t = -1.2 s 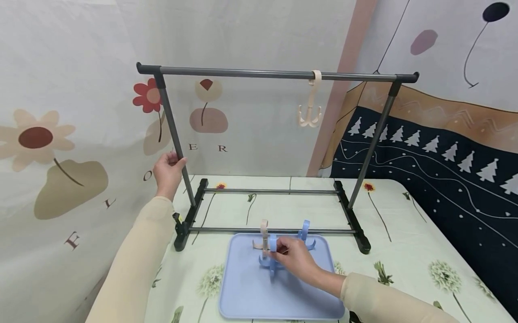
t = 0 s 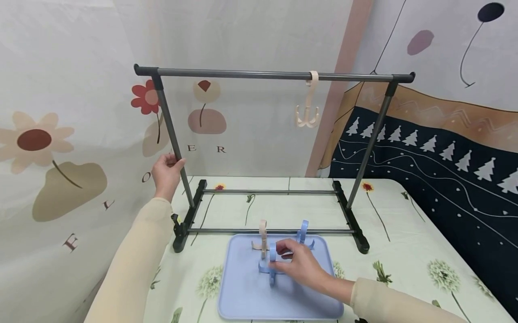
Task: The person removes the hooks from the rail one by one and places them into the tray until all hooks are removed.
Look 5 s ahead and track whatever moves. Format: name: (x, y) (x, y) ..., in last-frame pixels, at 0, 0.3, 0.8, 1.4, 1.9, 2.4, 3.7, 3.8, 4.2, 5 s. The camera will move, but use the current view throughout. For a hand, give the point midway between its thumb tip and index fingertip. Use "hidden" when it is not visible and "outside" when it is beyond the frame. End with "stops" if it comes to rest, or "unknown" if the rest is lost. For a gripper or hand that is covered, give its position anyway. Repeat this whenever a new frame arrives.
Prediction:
beige plastic multi-prong hook: (309, 102) (309, 102) (309, 102) (309, 102) (309, 102) (308, 101) (311, 91) (313, 88) (314, 86) (316, 114)
right hand: (264, 259) (268, 253) (279, 216) (302, 155) (310, 116) (306, 97) (307, 88) (307, 84) (308, 84) (310, 113)

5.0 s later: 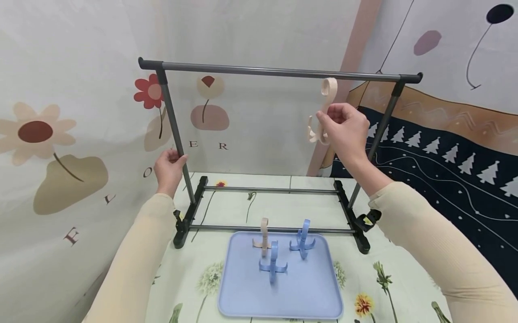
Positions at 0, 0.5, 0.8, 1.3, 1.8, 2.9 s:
beige plastic multi-prong hook: (323, 113) (323, 155) (325, 173) (321, 199) (317, 229) (308, 262)
right hand: (316, 111) (317, 153) (318, 171) (314, 197) (309, 229) (301, 260)

